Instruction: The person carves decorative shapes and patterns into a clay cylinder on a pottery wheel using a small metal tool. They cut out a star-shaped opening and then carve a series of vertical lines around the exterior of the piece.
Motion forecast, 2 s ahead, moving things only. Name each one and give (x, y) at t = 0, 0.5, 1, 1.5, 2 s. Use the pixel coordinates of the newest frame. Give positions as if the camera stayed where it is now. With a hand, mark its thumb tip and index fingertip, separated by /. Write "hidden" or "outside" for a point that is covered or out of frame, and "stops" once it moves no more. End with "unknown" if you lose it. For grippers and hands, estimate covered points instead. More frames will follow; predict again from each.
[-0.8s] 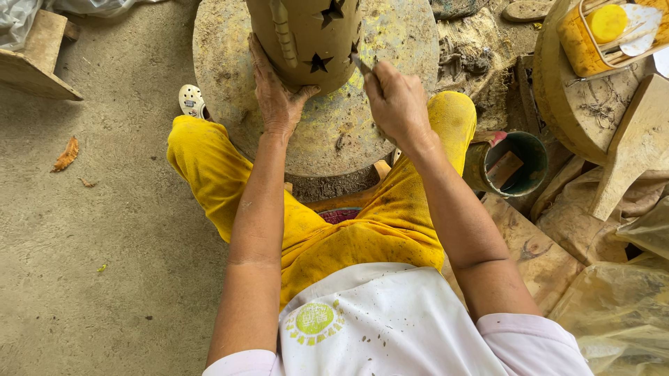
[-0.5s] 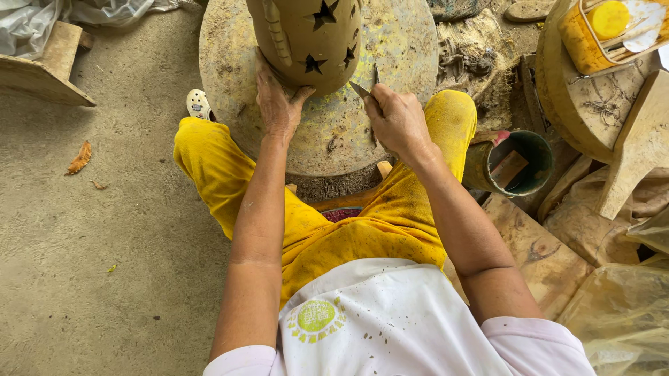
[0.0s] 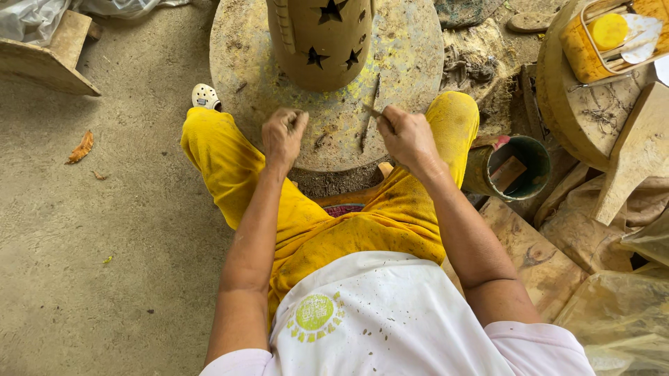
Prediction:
small metal carving knife: (376, 114) (346, 154) (366, 107) (330, 43) (324, 29)
left hand: (306, 115)/(303, 124) (340, 157)/(338, 148) (307, 150)/(299, 138) stops
right hand: (382, 120)/(386, 131) (348, 156)/(355, 156) (373, 112)/(365, 123) (339, 46)/(330, 55) (329, 32)/(325, 35)

